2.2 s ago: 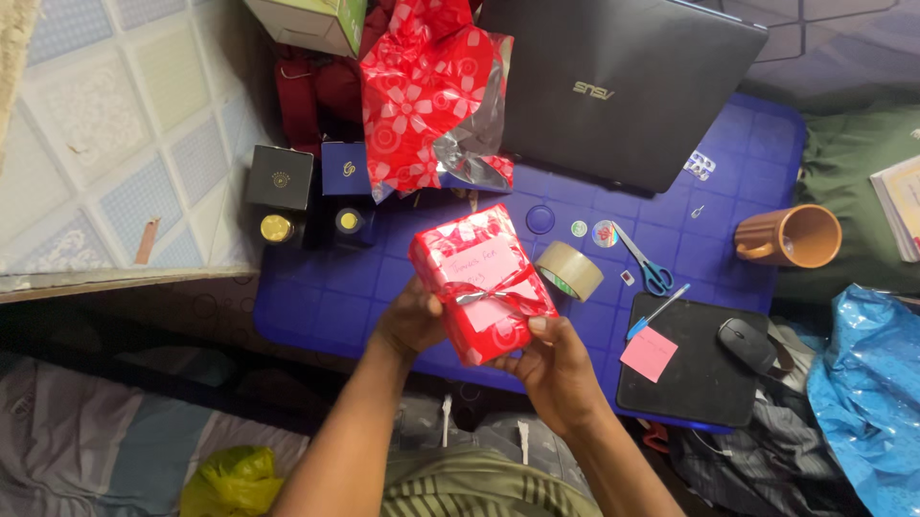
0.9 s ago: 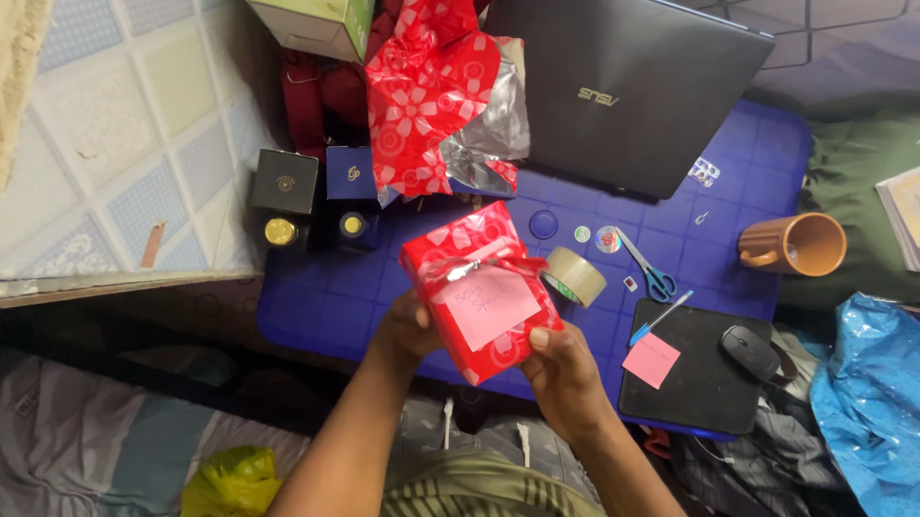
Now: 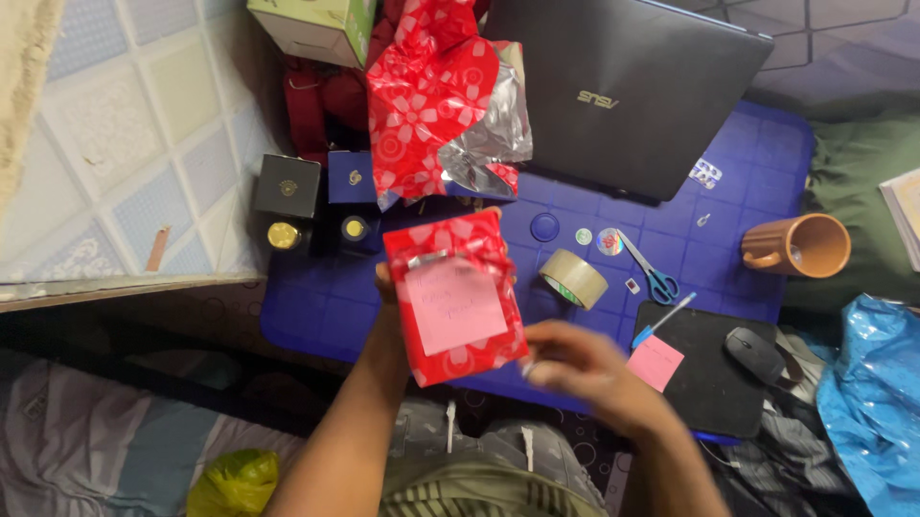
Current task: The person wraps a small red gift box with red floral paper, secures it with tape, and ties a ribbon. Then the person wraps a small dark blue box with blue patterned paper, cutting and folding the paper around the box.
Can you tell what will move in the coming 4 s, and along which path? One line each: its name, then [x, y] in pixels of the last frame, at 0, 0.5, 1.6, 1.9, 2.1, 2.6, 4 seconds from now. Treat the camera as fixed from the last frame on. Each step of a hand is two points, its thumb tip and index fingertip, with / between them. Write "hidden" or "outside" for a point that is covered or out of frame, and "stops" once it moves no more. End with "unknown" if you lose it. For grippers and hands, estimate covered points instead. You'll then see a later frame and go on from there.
small gift box wrapped in red floral paper: [454, 297] [468, 314] [480, 317] [483, 320] [480, 319] [480, 333] [510, 301]
left hand: [379, 284]/[476, 231] [396, 295]/[510, 230] [420, 311]/[516, 233] [430, 322]/[517, 238] [423, 325]/[512, 237] [414, 317]/[516, 250] [452, 280]/[440, 270]
right hand: [537, 374]/[517, 344] [544, 279]/[537, 256] [552, 271]/[543, 274] [546, 279]/[544, 279] [538, 275]/[549, 290] [534, 307]/[533, 301] [592, 332]/[591, 321]

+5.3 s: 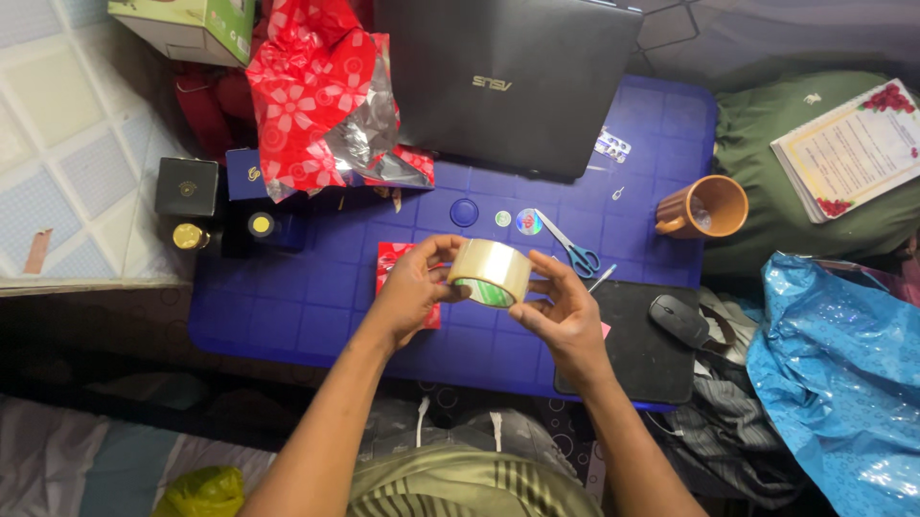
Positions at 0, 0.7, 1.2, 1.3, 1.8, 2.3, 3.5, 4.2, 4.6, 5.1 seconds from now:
roll of clear packing tape: [489, 273] [483, 277] [502, 263] [498, 259] [500, 293] [508, 289] [508, 246] [515, 250] stops
blue-handled scissors: [569, 247] [569, 247] [569, 247] [569, 247] [569, 247] [567, 248] [560, 244] [557, 229] stops
left hand: [470, 295]/[468, 248] [466, 295]/[466, 248] [481, 253]/[498, 229] [477, 255]/[492, 227] [502, 304]/[505, 269] [504, 276]/[499, 273] [503, 228]/[494, 227] [527, 224]/[520, 216] stops
right hand: [513, 312]/[529, 257] [526, 295]/[517, 301] [534, 289]/[533, 296] [524, 285]/[529, 295] [511, 276]/[510, 289] [576, 260]/[584, 245] [590, 261]/[586, 247] [588, 258]/[596, 222] [585, 253]/[588, 219] [585, 249]/[590, 219]

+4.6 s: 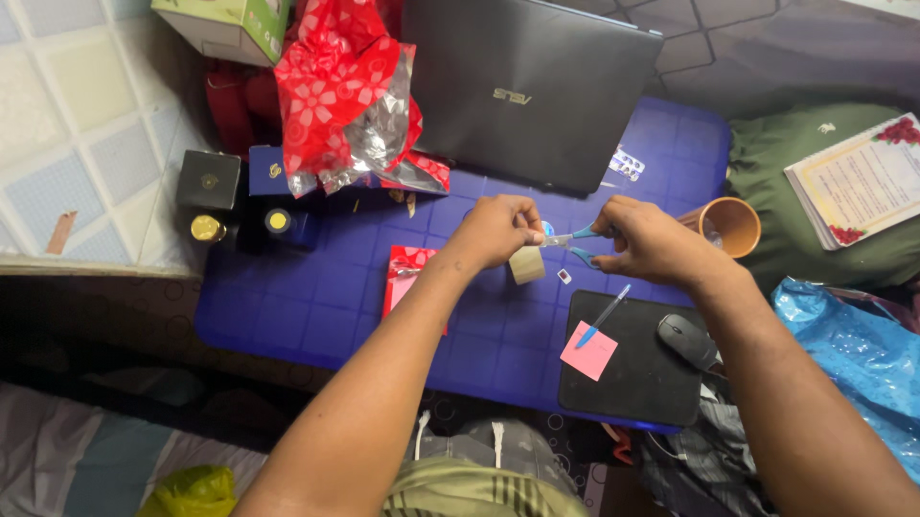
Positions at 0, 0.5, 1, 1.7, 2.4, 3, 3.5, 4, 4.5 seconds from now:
roll of clear packing tape: [526, 264] [530, 263] [530, 239] [554, 276] stops
blue-handled scissors: [565, 241] [568, 242] [578, 230] [547, 233] [590, 235] [582, 235] [579, 253] stops
left hand: [539, 239]/[534, 234] [543, 239]/[535, 233] [518, 227]/[509, 219] [428, 297]/[422, 291] [468, 301]/[459, 285] [475, 298]/[467, 287] [489, 300]/[481, 265] [476, 322]/[462, 269] [441, 327]/[432, 285]
right hand: [596, 266]/[600, 233] [596, 262]/[603, 233] [593, 258]/[607, 244] [563, 273]/[584, 231] [582, 255]/[611, 253] [595, 263]/[622, 247] [509, 267]/[490, 290] [480, 302]/[479, 285] [470, 302]/[475, 285]

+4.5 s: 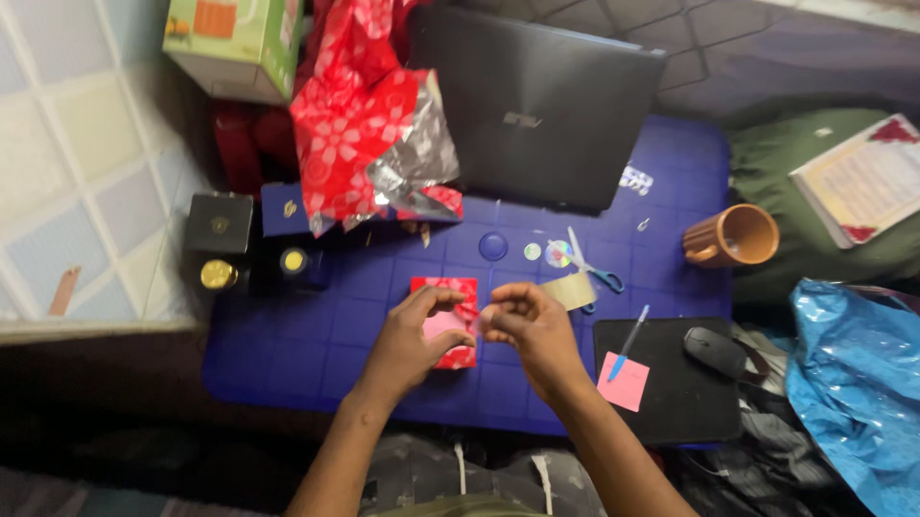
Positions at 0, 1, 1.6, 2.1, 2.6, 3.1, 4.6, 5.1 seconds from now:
small gift box wrapped in red floral paper: [443, 322] [443, 322] [443, 322] [443, 322] [443, 322] [439, 310] [473, 312] [472, 294]
left hand: [472, 338]/[458, 298] [403, 308]/[400, 299] [393, 299]/[399, 299] [401, 297]/[405, 297] [403, 299]/[403, 300] [402, 304]/[394, 307] [445, 313]/[425, 272] [441, 283]/[437, 267]
right hand: [494, 312]/[496, 295] [418, 299]/[425, 276] [431, 280]/[437, 266] [454, 312]/[475, 294] [454, 311]/[476, 288] [457, 310]/[482, 289] [493, 326]/[505, 287] [509, 295]/[504, 275]

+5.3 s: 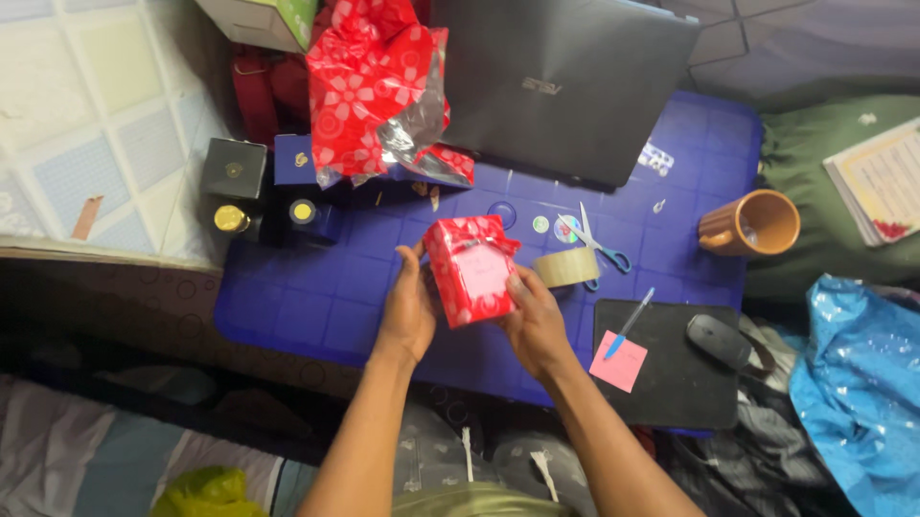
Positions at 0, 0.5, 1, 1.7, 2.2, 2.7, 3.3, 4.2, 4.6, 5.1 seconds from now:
roll of clear packing tape: [566, 267] [566, 267] [566, 267] [566, 267] [566, 267] [566, 267] [566, 267] [566, 267] [556, 267] [543, 268]
left hand: [399, 251]/[437, 236] [388, 227]/[455, 211] [399, 223]/[456, 202] [410, 213]/[458, 203] [441, 213]/[446, 205] [391, 224]/[456, 207] [423, 266]/[433, 262] [454, 272]/[412, 254] [609, 287]/[598, 255] [604, 271]/[605, 251]
right hand: [515, 278]/[500, 265] [500, 291]/[502, 263] [445, 316]/[492, 262] [523, 280]/[479, 264] [514, 265]/[496, 253] [517, 272]/[484, 264] [491, 286]/[485, 282] [632, 283]/[634, 279] [615, 283]/[625, 261] [610, 287]/[620, 264]

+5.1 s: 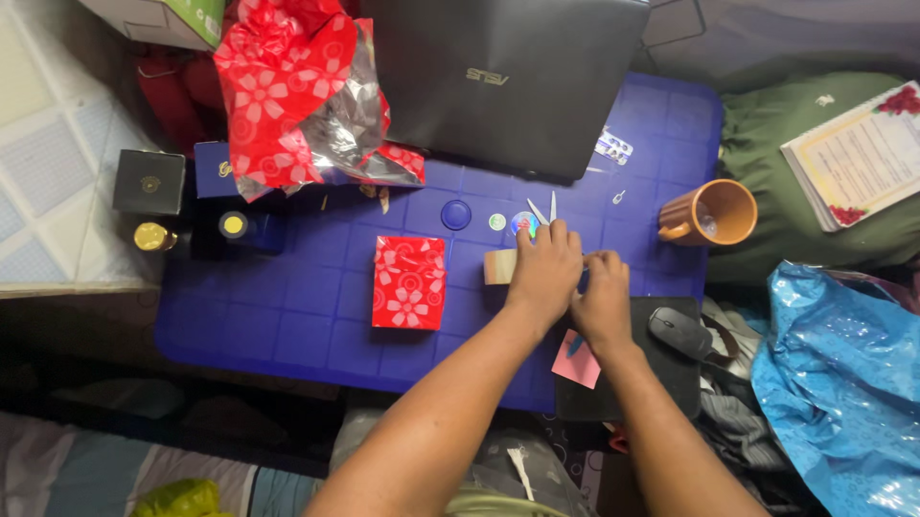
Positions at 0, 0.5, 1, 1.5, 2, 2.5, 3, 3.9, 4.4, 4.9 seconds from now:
roll of clear packing tape: [502, 267] [488, 265] [490, 261] [493, 257] [494, 251] [497, 238] [511, 256] [524, 247] stops
blue-handled scissors: [552, 224] [563, 238] [570, 249] [515, 319] [492, 315] [480, 314] [485, 298] [486, 304] [487, 287] [452, 263]
left hand: [565, 268]/[565, 247] [539, 284]/[550, 251] [528, 267]/[510, 254] [475, 268]/[471, 267] [466, 255]/[461, 262] [471, 248]/[467, 254] [477, 250]/[473, 254] [475, 256]/[460, 246] [422, 286]/[396, 285] [416, 285]/[395, 275]
right hand: [573, 284]/[583, 259] [563, 276]/[588, 257] [575, 277]/[598, 271] [548, 344]/[511, 361] [517, 340]/[487, 353] [506, 342]/[475, 356] [507, 318]/[474, 326] [485, 329]/[496, 326] [505, 312]/[512, 317] [462, 282]/[451, 290]

